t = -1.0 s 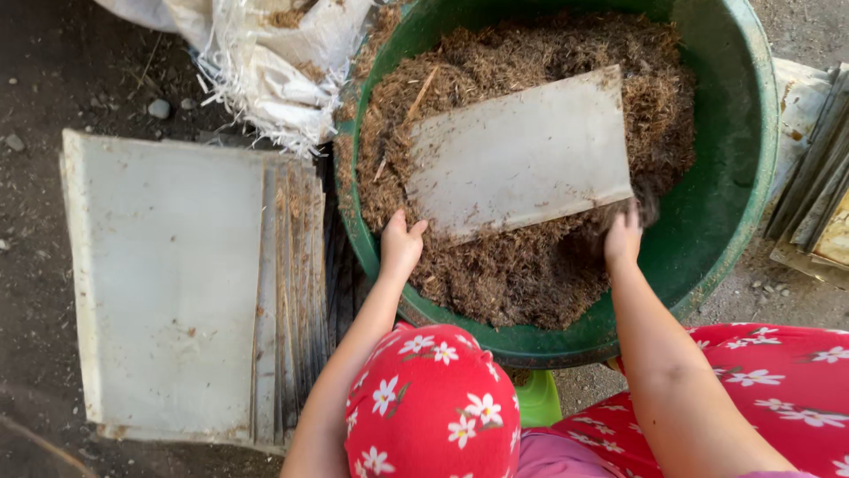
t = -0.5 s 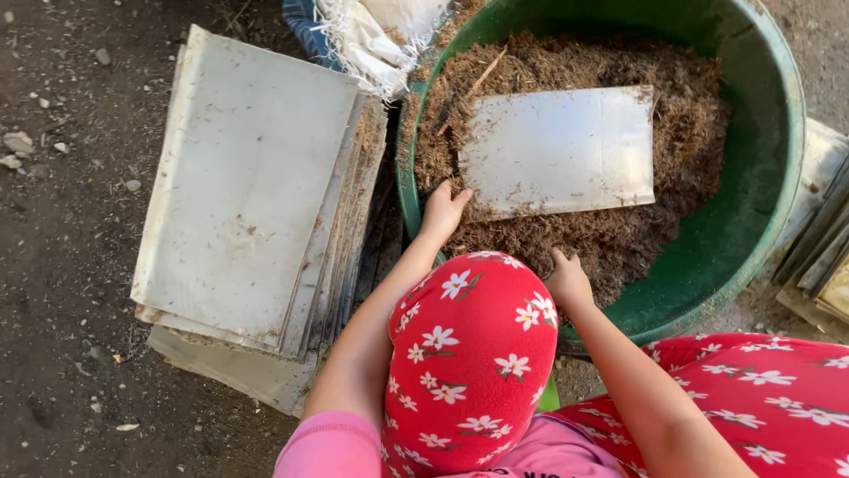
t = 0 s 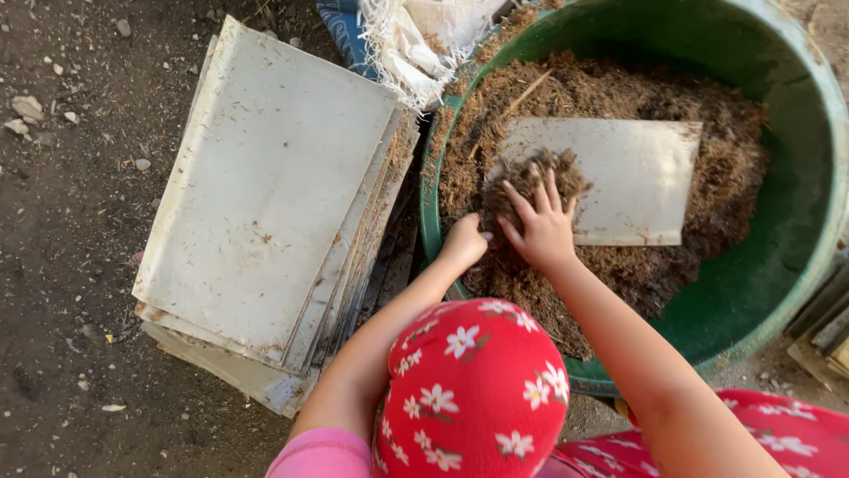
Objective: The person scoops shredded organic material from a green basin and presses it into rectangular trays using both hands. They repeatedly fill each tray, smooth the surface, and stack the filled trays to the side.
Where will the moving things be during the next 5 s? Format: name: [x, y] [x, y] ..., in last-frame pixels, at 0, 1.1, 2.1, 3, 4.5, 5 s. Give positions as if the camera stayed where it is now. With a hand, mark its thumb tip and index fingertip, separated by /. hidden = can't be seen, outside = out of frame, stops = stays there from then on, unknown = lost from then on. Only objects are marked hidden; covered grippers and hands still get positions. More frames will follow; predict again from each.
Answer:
rectangular gray metal tray: [594, 181] [584, 184] [564, 179] [565, 181] [572, 175] [546, 192]
handful of brown shredded fiber: [537, 183] [634, 226] [562, 224] [509, 224] [563, 169] [688, 145]
left hand: [487, 233]/[482, 216] [473, 204]/[473, 223] [462, 233]/[454, 229] [463, 237]/[457, 229] [473, 228]/[466, 220] [463, 244]/[457, 239]
right hand: [497, 220]/[503, 180] [617, 225]/[636, 204] [526, 229]/[551, 202] [504, 230]/[505, 207] [502, 216]/[537, 174] [650, 141]/[661, 130]

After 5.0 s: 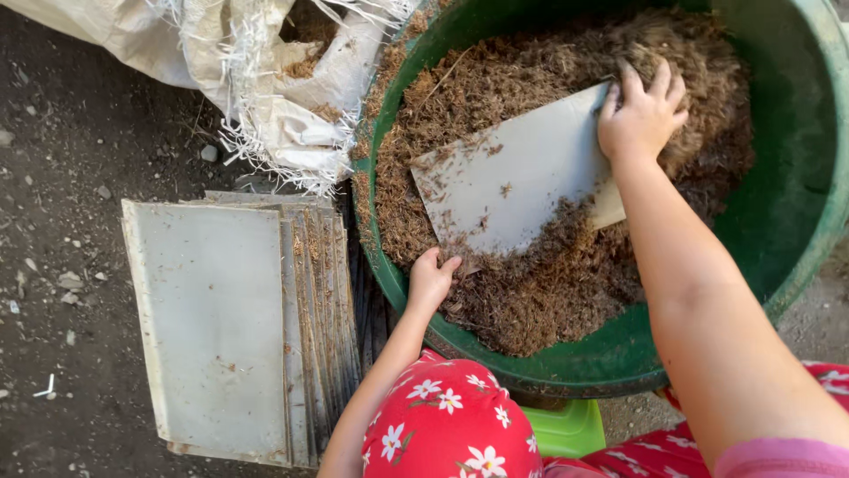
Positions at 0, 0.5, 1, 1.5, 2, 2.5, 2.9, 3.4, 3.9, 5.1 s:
rectangular gray metal tray: [524, 175] [546, 150] [534, 152] [539, 145] [528, 145] [521, 132] [484, 62] [433, 101] outside hidden
handful of brown shredded fiber: [653, 73] [422, 184] [651, 149] [500, 224] hidden hidden hidden hidden hidden hidden
left hand: [459, 258]/[453, 253] [456, 249]/[446, 242] [463, 246]/[448, 238] [458, 245]/[455, 237] [418, 172]/[411, 167] [407, 111]/[400, 108] outside [324, 8]/outside outside outside
right hand: [608, 87]/[618, 67] [417, 216]/[402, 196] [596, 146]/[636, 117] [501, 260]/[485, 244] [568, 253]/[591, 223] [553, 251]/[576, 230] [542, 243]/[563, 220] [543, 241]/[560, 214] [555, 241]/[568, 211] [650, 210]/[664, 185]

